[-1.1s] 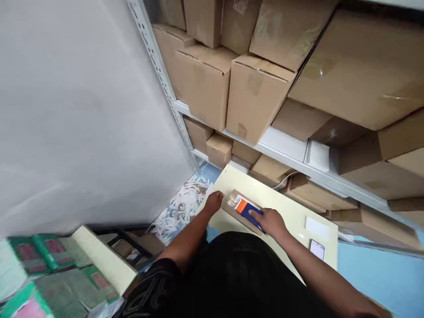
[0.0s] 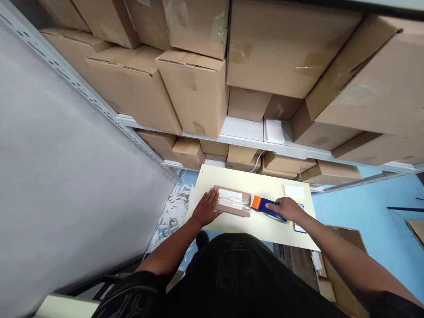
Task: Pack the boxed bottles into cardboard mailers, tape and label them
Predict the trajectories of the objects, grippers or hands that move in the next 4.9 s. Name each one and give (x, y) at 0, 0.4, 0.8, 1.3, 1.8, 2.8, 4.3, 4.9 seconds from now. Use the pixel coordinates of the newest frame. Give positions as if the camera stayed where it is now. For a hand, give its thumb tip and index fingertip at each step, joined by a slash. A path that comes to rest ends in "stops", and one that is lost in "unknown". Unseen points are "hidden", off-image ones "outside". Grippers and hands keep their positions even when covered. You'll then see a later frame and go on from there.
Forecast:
small brown cardboard mailer box: (232, 202) (232, 201) (232, 201) (231, 201) (230, 202) (235, 197) (236, 191) (236, 191)
blue and orange tape dispenser: (266, 208) (274, 212) (265, 214) (264, 218) (270, 215) (270, 211) (277, 239) (283, 249)
right hand: (265, 204)/(276, 213) (270, 209)/(282, 215) (259, 204)/(268, 212) (258, 204)/(264, 214) (272, 214)/(276, 222) (249, 204)/(250, 207) (274, 242)/(275, 247) (279, 247)/(277, 253)

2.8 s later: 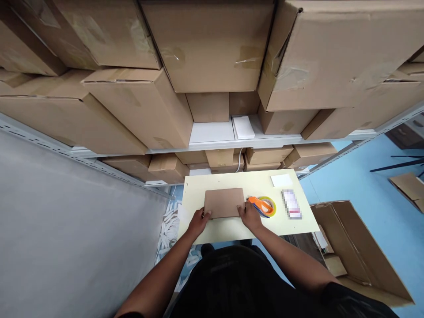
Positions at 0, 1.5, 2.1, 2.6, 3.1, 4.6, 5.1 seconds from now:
blue and orange tape dispenser: (262, 207) (271, 235) (280, 243) (257, 235) (249, 235) (242, 255) (255, 217)
left hand: (210, 210)/(211, 208) (263, 219)/(260, 223) (263, 205)/(259, 206) (248, 205)/(248, 201) (249, 198)/(249, 194) (226, 228)/(225, 204) (227, 227)/(229, 208)
right hand: (239, 206)/(242, 208) (270, 238)/(273, 242) (277, 241)/(276, 248) (257, 227)/(252, 234) (251, 227)/(245, 232) (245, 240)/(238, 247) (255, 208)/(249, 212)

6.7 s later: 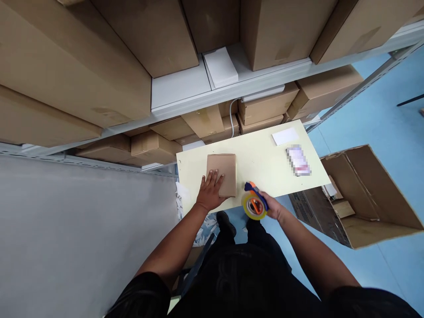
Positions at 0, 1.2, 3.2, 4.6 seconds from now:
blue and orange tape dispenser: (254, 202) (256, 208) hidden (173, 78)
left hand: (229, 196)/(224, 175) (236, 189)/(228, 169) (220, 194)/(217, 181) (222, 200)/(215, 182)

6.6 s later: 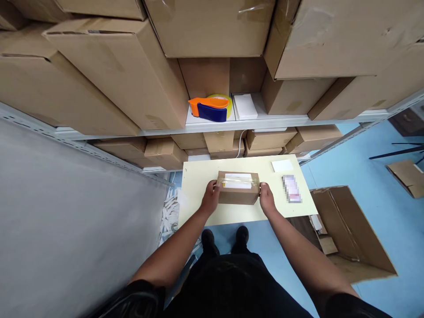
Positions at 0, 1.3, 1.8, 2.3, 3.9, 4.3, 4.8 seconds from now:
white adhesive label: (282, 165) (282, 165) (282, 165) (282, 165) (294, 163) (293, 162) (301, 167)
left hand: (218, 184)/(219, 183) (230, 182)/(233, 183) (272, 174)/(272, 175) (277, 169)/(277, 168) (290, 145)/(295, 153) (289, 163)/(290, 158) (289, 165)/(288, 158)
right hand: (263, 186)/(257, 187) (262, 204)/(259, 210) (277, 192)/(274, 197) (290, 185)/(288, 189) (307, 157)/(302, 159) (310, 157)/(308, 163) (314, 162)/(315, 168)

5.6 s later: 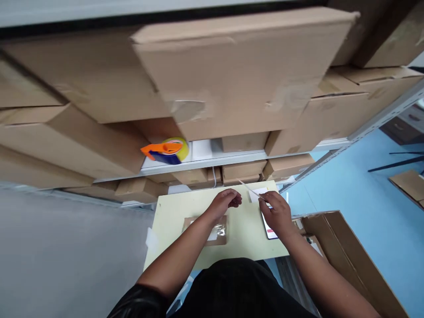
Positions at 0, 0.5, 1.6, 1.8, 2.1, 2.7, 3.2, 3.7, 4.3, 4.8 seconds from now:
white adhesive label: (252, 190) (200, 219) (200, 235) (202, 236) (205, 237) (194, 229) (190, 237) (196, 225) (188, 222) (197, 222)
translucent label backing paper: hidden hidden hidden hidden hidden hidden (150, 262) (94, 275) hidden hidden
left hand: (238, 192)/(240, 198) (166, 226)/(177, 221) (148, 256)/(156, 255) (153, 255)/(159, 255) (162, 254)/(165, 255) (172, 256)/(173, 262) (129, 278)/(129, 281) (97, 277)/(96, 282) (117, 239)/(116, 244) (158, 235)/(160, 238)
right hand: (262, 201)/(258, 199) (205, 247)/(193, 233) (191, 256)/(163, 260) (194, 259)/(165, 263) (188, 269)/(165, 261) (184, 245)/(184, 251) (185, 234)/(185, 239) (176, 236)/(182, 236) (184, 236)/(189, 237) (198, 240)/(195, 237)

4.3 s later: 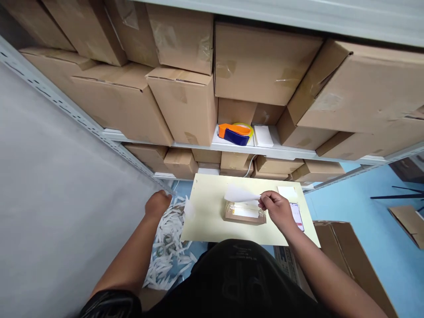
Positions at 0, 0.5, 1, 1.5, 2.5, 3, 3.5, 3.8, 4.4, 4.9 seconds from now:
small brown cardboard mailer box: (245, 211) (245, 211) (245, 211) (245, 211) (245, 211) (246, 209) (256, 205) (293, 207) (387, 245) (414, 267)
white adhesive label: (241, 193) (252, 193) (253, 202) (249, 206) (246, 207) (246, 207) (258, 203) (297, 207) (398, 247) outside
left hand: (172, 195)/(169, 199) (240, 191)/(237, 195) (241, 200)/(239, 203) (237, 204)/(237, 203) (238, 210)/(239, 199) (231, 205)/(229, 200) (241, 202)/(240, 198) (279, 203)/(275, 197) (385, 229)/(371, 226) (423, 242)/(411, 238)
right hand: (262, 196)/(261, 199) (272, 201)/(269, 199) (266, 203)/(268, 205) (263, 209)/(261, 209) (258, 212)/(255, 202) (265, 212)/(264, 208) (279, 211)/(275, 208) (328, 222)/(311, 217) outside/(404, 266) outside

